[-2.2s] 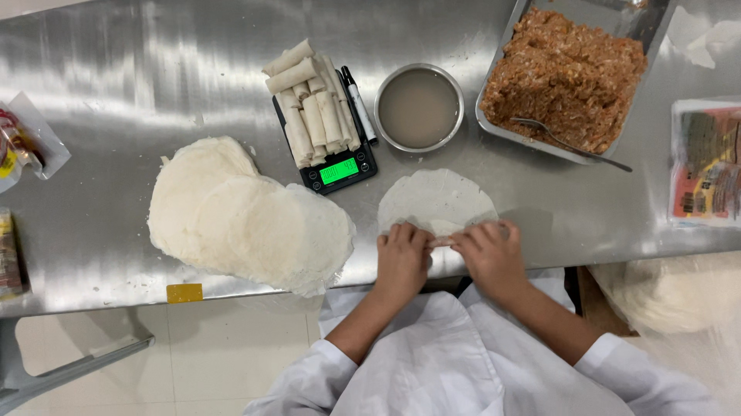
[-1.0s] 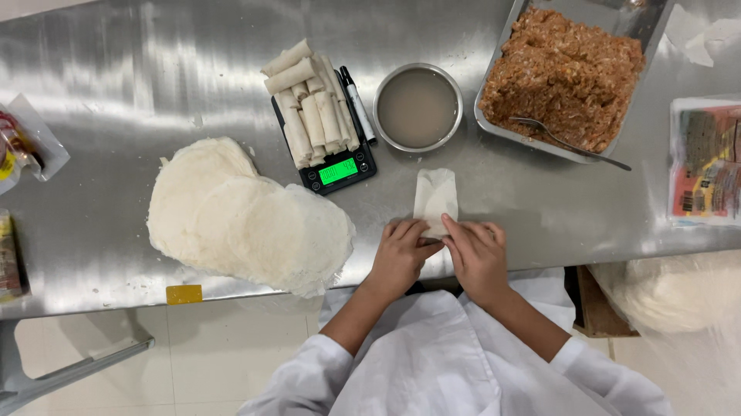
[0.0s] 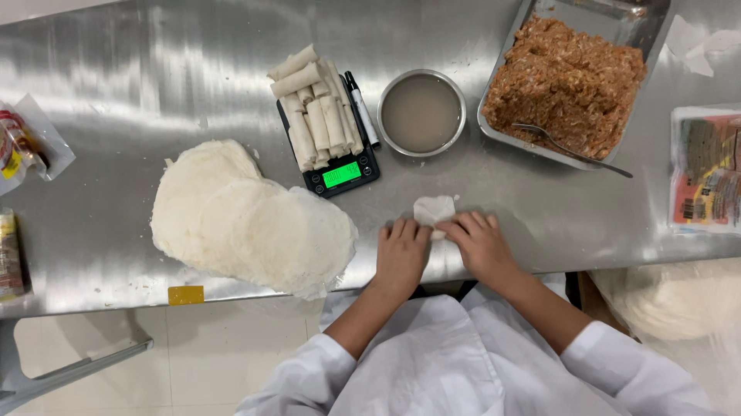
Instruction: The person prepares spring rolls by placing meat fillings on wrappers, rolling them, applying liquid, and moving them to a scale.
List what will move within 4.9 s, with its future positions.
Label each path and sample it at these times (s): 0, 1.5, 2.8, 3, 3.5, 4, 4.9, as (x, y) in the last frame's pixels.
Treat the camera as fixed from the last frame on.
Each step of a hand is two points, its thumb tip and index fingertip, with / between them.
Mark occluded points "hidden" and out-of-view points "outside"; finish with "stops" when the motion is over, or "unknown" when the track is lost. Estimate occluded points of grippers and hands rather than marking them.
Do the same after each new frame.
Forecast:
white spring roll: (435, 222) (426, 220) (435, 206) (432, 198) (438, 202) (323, 108) (291, 100)
left hand: (424, 238)/(428, 230) (432, 233)/(438, 222) (419, 215)/(423, 207) (414, 203)/(422, 197) (430, 217)/(415, 186) (366, 241)/(355, 228) (331, 243)/(318, 231)
right hand: (446, 232)/(438, 228) (443, 218)/(413, 211) (446, 208)/(435, 196) (445, 193)/(439, 192) (448, 195)/(444, 177) (333, 119)/(323, 103) (326, 95)/(284, 90)

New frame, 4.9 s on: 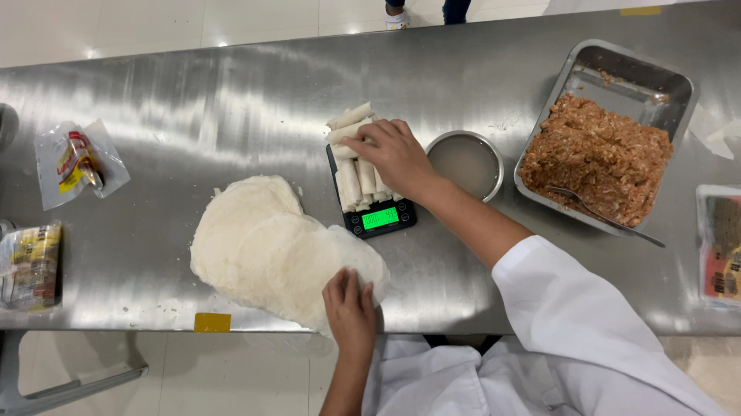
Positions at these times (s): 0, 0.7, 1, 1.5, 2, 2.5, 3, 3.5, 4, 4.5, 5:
white spring roll wrapper: (347, 272) (504, 290) (495, 270) (504, 260) (507, 262) (512, 268) (492, 278) (488, 292) (498, 278) (488, 281) (472, 273)
left hand: (367, 284)/(355, 271) (437, 280)/(422, 253) (436, 292)/(443, 286) (461, 285)/(460, 275) (459, 286)/(458, 279) (469, 298)/(459, 282) (448, 294)/(458, 280) (449, 298)/(462, 278) (454, 300)/(467, 279) (453, 265)/(458, 268) (280, 265)/(277, 270)
right hand: (381, 148)/(346, 140) (510, 261)/(485, 255) (585, 261)/(583, 247) (471, 283)/(468, 274) (476, 289)/(475, 288) (485, 289)/(473, 283) (500, 276)/(499, 277) (503, 276)/(493, 276) (491, 282)/(479, 278) (471, 268)/(468, 266) (524, 256)/(520, 266)

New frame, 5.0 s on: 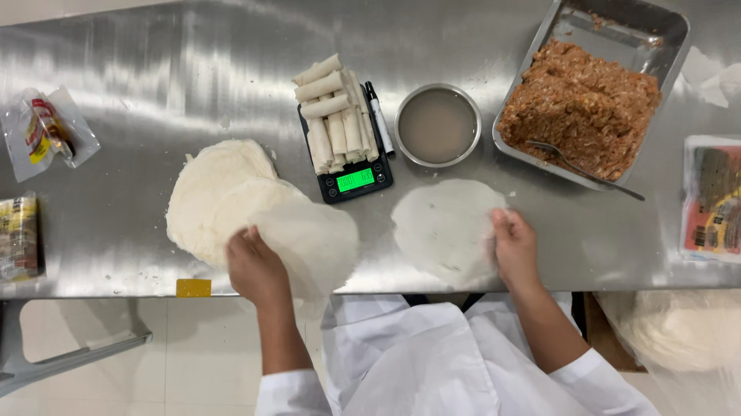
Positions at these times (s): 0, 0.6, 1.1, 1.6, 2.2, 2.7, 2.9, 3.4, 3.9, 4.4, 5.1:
white spring roll wrapper: (449, 231) (439, 224) (438, 225) (438, 230) (438, 230) (438, 233) (442, 223) (438, 220) (436, 220) (450, 221) (437, 222)
metal fork: (581, 169) (575, 170) (579, 155) (521, 224) (506, 242) (577, 176) (584, 176) stops
small portion of meat filling: hidden hidden hidden (482, 215) (444, 257) (439, 260) hidden hidden hidden hidden hidden
left hand: (250, 229)/(247, 234) (488, 265)/(491, 232) (490, 276)/(489, 235) (461, 297)/(454, 268) (431, 274)/(432, 267) (442, 271)/(441, 269) (436, 233)/(430, 217) (435, 255)/(434, 250) (405, 250)/(406, 241) (426, 244)/(447, 237) (426, 249)/(428, 237)
right hand: (501, 212)/(496, 222) (588, 186)/(582, 177) (620, 185)/(582, 156) (538, 232)/(541, 231) (516, 244)/(516, 245) (615, 203)/(593, 182) (537, 179)/(548, 182) (442, 258)/(438, 249) (437, 247)/(425, 238) (476, 246)/(475, 231) (448, 241)/(441, 238)

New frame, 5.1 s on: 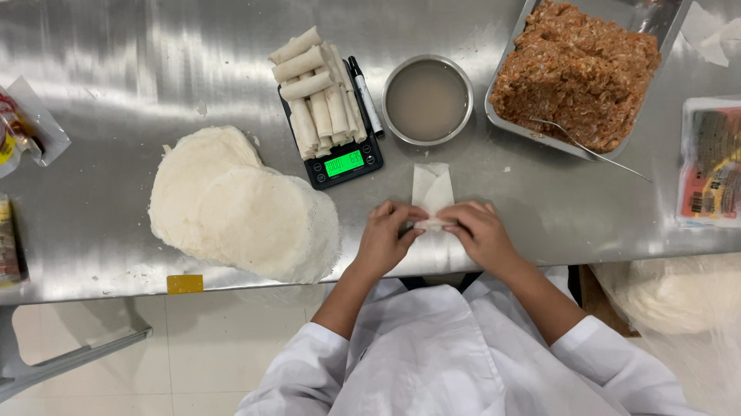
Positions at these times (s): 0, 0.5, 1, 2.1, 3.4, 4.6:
white spring roll wrapper: (433, 202) (432, 190) (432, 203) (434, 204) (431, 190) (302, 105)
left hand: (423, 231)/(424, 218) (424, 215)/(427, 204) (433, 220)/(439, 212) (427, 216)/(433, 206) (417, 193)/(418, 191) (364, 233)/(367, 220)
right hand: (446, 222)/(438, 219) (446, 208)/(435, 201) (445, 204)/(450, 208) (451, 194)/(418, 193) (442, 187)/(434, 182) (317, 91)/(306, 103)

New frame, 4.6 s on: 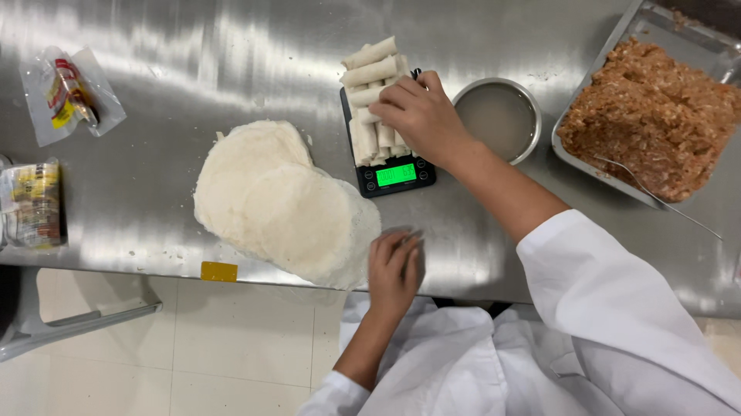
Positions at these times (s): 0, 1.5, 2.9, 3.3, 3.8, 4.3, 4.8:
white spring roll wrapper: (373, 113) (390, 103) stops
white spring roll wrapper: (326, 231) (494, 247) (489, 239) (491, 237) (479, 228) (482, 228) (492, 229)
metal fork: (654, 196) (654, 190) (529, 272) (641, 225) (674, 198) stops
left hand: (414, 249)/(418, 236) (440, 239)/(445, 217) (480, 295)/(482, 290) (483, 279)/(483, 281) (487, 265)/(481, 255) (461, 259)/(462, 245) (443, 258)/(450, 250)
right hand: (391, 101)/(379, 113) (673, 234)/(661, 209) (542, 279)/(530, 277) (650, 233)/(643, 236) (519, 208)/(521, 206) (512, 256)/(520, 255) (482, 257)/(466, 251)

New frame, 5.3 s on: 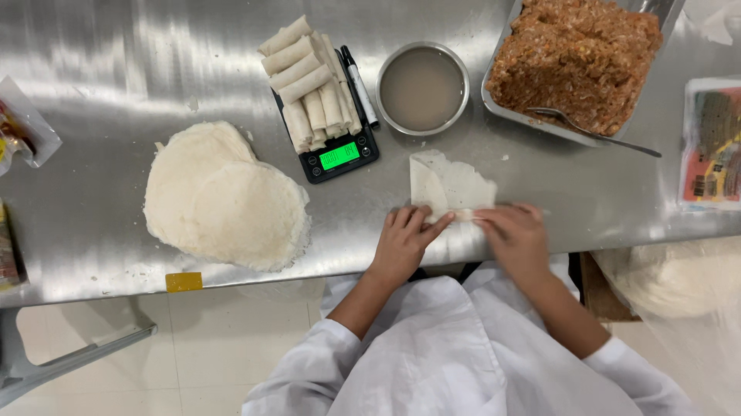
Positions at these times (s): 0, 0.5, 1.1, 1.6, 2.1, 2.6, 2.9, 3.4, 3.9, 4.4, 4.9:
white spring roll wrapper: (448, 193) (432, 193) (430, 180) (427, 195) (431, 201) (431, 201) (431, 200) (428, 201) (429, 188) (432, 174) (363, 154)
left hand: (428, 221)/(451, 214) (421, 228)/(418, 211) (422, 203)/(428, 194) (434, 220)/(441, 209) (429, 221)/(439, 209) (429, 215)/(435, 207) (431, 215)/(437, 199) (419, 212)/(419, 201) (419, 195)/(419, 182) (415, 181)/(422, 171) (390, 210)/(379, 191)
right hand: (477, 220)/(474, 213) (452, 219)/(439, 213) (446, 199)/(435, 193) (438, 199)/(447, 204) (479, 136)/(452, 117) (445, 179)/(412, 176) (479, 197)/(439, 193) (442, 207)/(439, 201) (440, 191)/(435, 183) (441, 179)/(436, 167) (365, 162)/(358, 124)

